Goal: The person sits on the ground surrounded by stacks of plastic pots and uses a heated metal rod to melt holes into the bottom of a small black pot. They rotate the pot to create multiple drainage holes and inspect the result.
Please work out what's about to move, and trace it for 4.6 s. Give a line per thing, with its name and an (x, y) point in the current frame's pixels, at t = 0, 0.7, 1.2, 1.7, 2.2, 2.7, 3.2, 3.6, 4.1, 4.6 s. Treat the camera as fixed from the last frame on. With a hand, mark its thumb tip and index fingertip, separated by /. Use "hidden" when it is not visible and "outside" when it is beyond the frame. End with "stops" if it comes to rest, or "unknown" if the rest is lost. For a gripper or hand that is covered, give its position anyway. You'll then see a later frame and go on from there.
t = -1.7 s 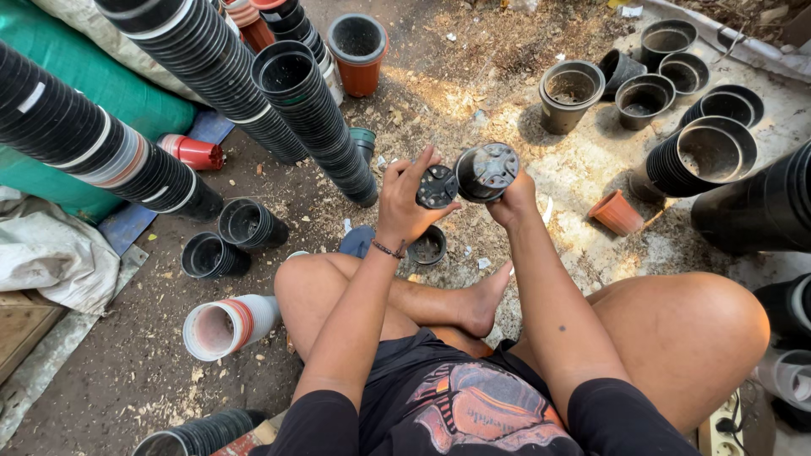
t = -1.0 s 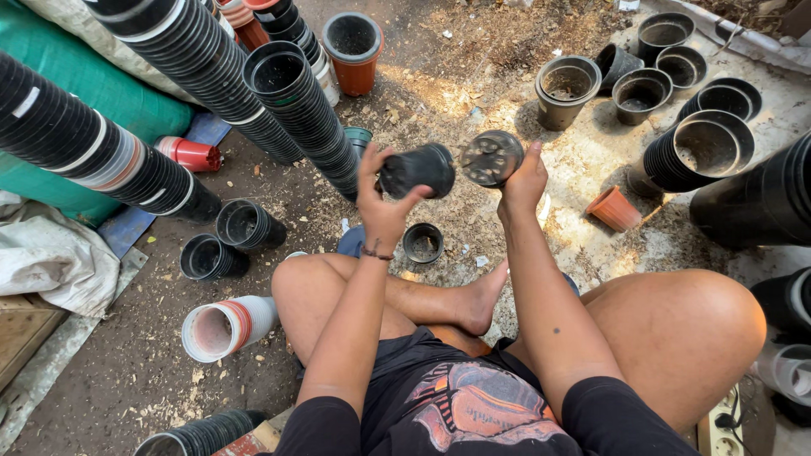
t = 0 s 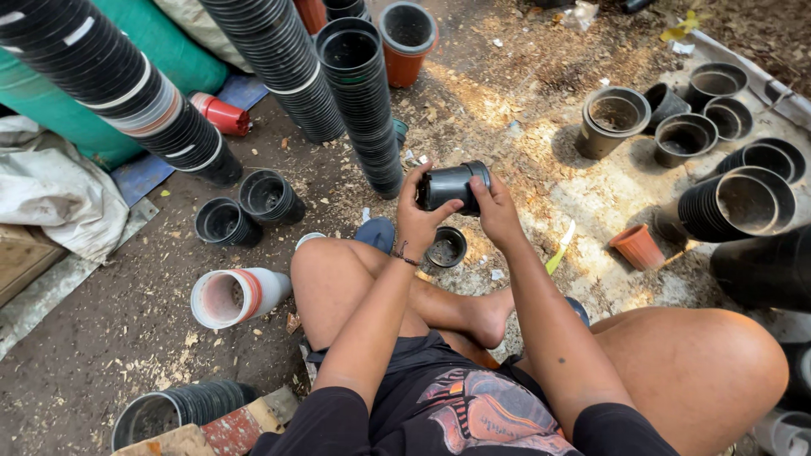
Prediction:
small dusty black plastic pot: (479, 185) (327, 63) (335, 55) (344, 47) (353, 38) stops
small round black plastic pot: (442, 252) (442, 252) (441, 246) (457, 231) (462, 216) (470, 213) (466, 211) (452, 237) (463, 240) (463, 240)
small black pot with perforated base: (445, 247) (445, 247) (444, 243) (464, 231) (540, 188) (522, 200) (517, 196) (518, 191) (495, 202) (505, 189)
yellow-brown sticker label: hidden hidden hidden hidden hidden (515, 205) (509, 203) (506, 204) (507, 198) (507, 190)
left hand: (462, 204)/(431, 164) (424, 222)/(420, 209) (424, 253)/(435, 226) (473, 256)/(462, 208) (473, 242)/(453, 194) (478, 240)/(458, 191) (473, 238)/(452, 192) (456, 267)/(439, 210) (499, 241)/(499, 166) (482, 155)/(496, 147)
right hand: (478, 180)/(467, 172) (335, 90)/(340, 68) (440, 266)/(443, 261) (470, 227)/(471, 230) (567, 177)/(556, 170) (531, 190)/(512, 195) (524, 186)/(508, 186) (529, 175)/(518, 174) (521, 162)/(502, 176) (532, 195)/(540, 182)

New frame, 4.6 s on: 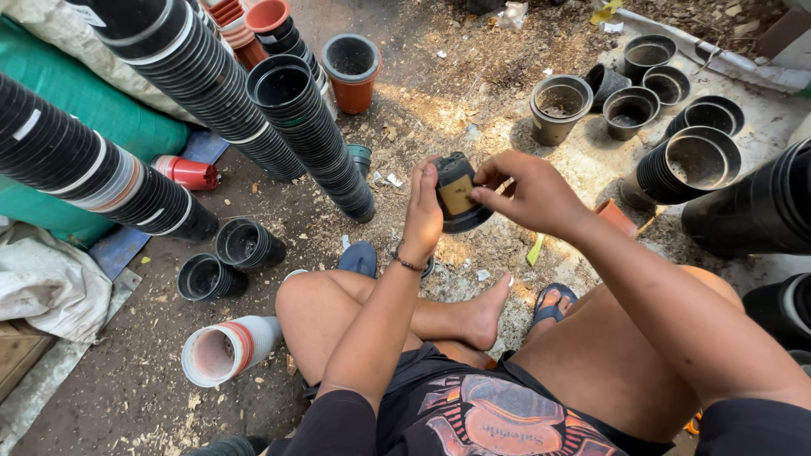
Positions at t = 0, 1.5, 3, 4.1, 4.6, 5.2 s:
small black pot with perforated base: (457, 194) (466, 173) (461, 177) (442, 195) (439, 195) (432, 191)
yellow-brown sticker label: (457, 195) (486, 171) (484, 171) (557, 141) hidden hidden
left hand: (427, 166)/(442, 155) (470, 184)/(431, 149) (463, 194)/(422, 154) (395, 181)/(434, 154) (400, 183)/(421, 155) (418, 178)/(410, 154)
right hand: (479, 196)/(486, 182) (496, 171)/(494, 158) (484, 180)/(490, 180) (555, 150)/(561, 154) (545, 149)/(542, 142) (513, 135)/(522, 119)

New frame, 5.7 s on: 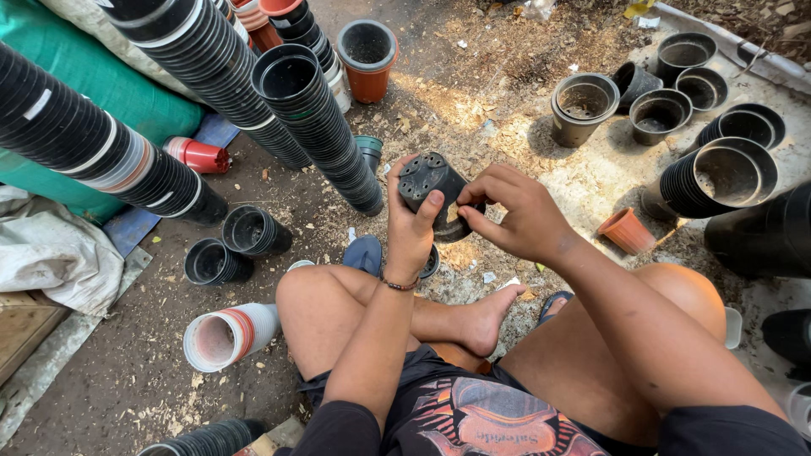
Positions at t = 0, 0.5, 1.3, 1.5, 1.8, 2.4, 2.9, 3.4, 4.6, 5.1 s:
small black pot with perforated base: (436, 195) (434, 193) (434, 193) (436, 194) (450, 199) (459, 210) (460, 218) (474, 242) (534, 223) (535, 223)
metal rod tool with cream handle: hidden hidden hidden hidden hidden hidden (655, 408) (803, 319) (704, 333) (689, 334)
left hand: (439, 193)/(417, 159) (445, 198)/(411, 157) (451, 204)/(413, 157) (453, 206)/(415, 156) (460, 217)/(422, 159) (461, 206)/(444, 169) (469, 223)/(440, 172) (482, 274)/(457, 195) (545, 252)/(558, 202) (549, 253)/(562, 206)
right hand: (468, 213)/(471, 201) (466, 216)/(472, 205) (468, 219)/(472, 205) (471, 224)/(474, 211) (509, 192)/(525, 189) (683, 380)/(667, 383) (685, 429)/(645, 405) outside/(798, 350) (709, 336)/(702, 323) (685, 335)/(687, 320)

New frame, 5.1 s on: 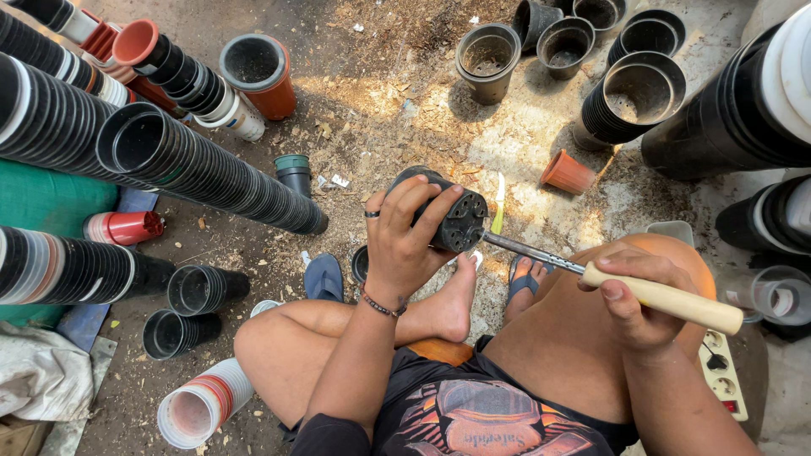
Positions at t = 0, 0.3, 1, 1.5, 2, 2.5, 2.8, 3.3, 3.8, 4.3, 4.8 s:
small black pot with perforated base: (442, 213) (443, 214) (442, 215) (448, 221) (445, 224) (445, 225) (447, 228) (447, 229) (450, 232) stops
metal rod tool with cream handle: (611, 280) (607, 279) (611, 283) (613, 278) (607, 277) (617, 274) (607, 277) (612, 277) (612, 276) (614, 275) (628, 284)
left hand: (468, 236)/(458, 192) (470, 239)/(457, 192) (467, 244)/(449, 190) (474, 246)/(463, 199) (468, 247)/(458, 200) (467, 247)/(460, 204) (469, 247)/(467, 205) stops
right hand: (607, 282)/(606, 266) (603, 282)/(605, 264) (611, 288)/(610, 267) (612, 284)/(612, 264) (603, 284)/(603, 262) (620, 283)/(616, 261) (607, 283)/(606, 263) (612, 284)/(611, 264) (611, 284)/(612, 264) (611, 280)/(612, 259) (633, 291)/(627, 269)

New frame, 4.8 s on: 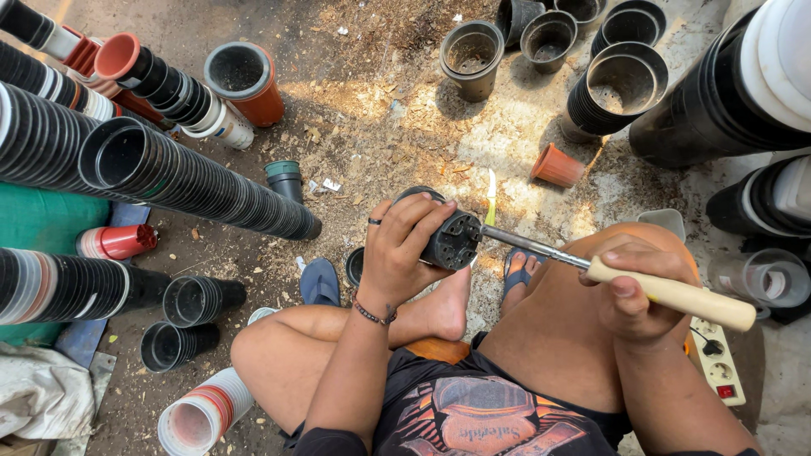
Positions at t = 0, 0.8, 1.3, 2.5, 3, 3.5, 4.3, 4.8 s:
small black pot with perforated base: (440, 233) (443, 237) (448, 239) (449, 247) (448, 245) stops
metal rod tool with cream handle: (615, 275) (599, 275) (595, 280) (607, 287) (602, 292) (603, 290) (590, 290) (588, 291)
left hand: (460, 251)/(451, 206) (462, 260)/(458, 210) (465, 260)/(464, 209) (462, 276)/(454, 213) (461, 267)/(458, 212) stops
right hand: (619, 282)/(612, 260) (595, 279)/(598, 261) (594, 285)/(593, 264) (616, 297)/(607, 273) (603, 294)/(600, 273) (601, 290)/(599, 271) (583, 293)/(583, 271) (579, 297)/(581, 275)

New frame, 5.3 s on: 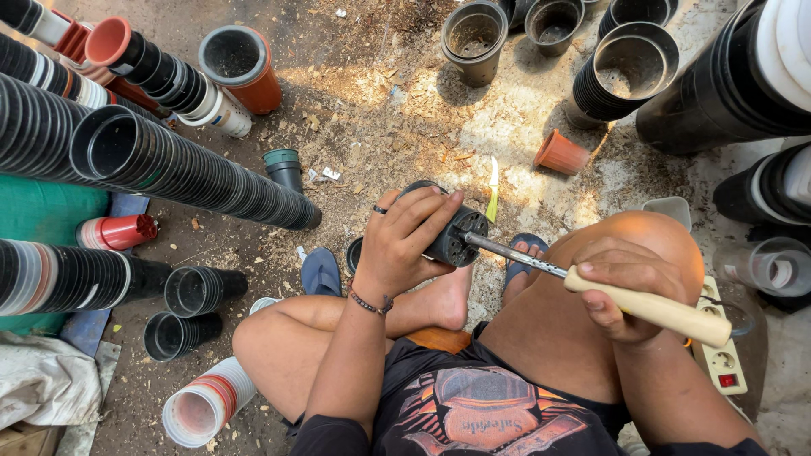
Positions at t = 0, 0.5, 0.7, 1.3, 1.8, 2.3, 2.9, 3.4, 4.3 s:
metal rod tool with cream handle: (594, 284) (613, 283) (609, 288) (606, 289) (603, 286) (594, 292) (593, 292) (591, 295) (602, 292)
left hand: (461, 250)/(460, 195) (451, 253)/(446, 192) (449, 251)/(436, 187) (452, 251)/(435, 185) (454, 250)/(441, 190) stops
right hand: (585, 290)/(590, 267) (610, 289)/(611, 265) (604, 293)/(608, 271) (603, 293)/(604, 270) (595, 287)/(601, 267) (583, 299)/(586, 273) (582, 301)/(585, 273) (580, 305)/(581, 275) (600, 303)/(599, 276)

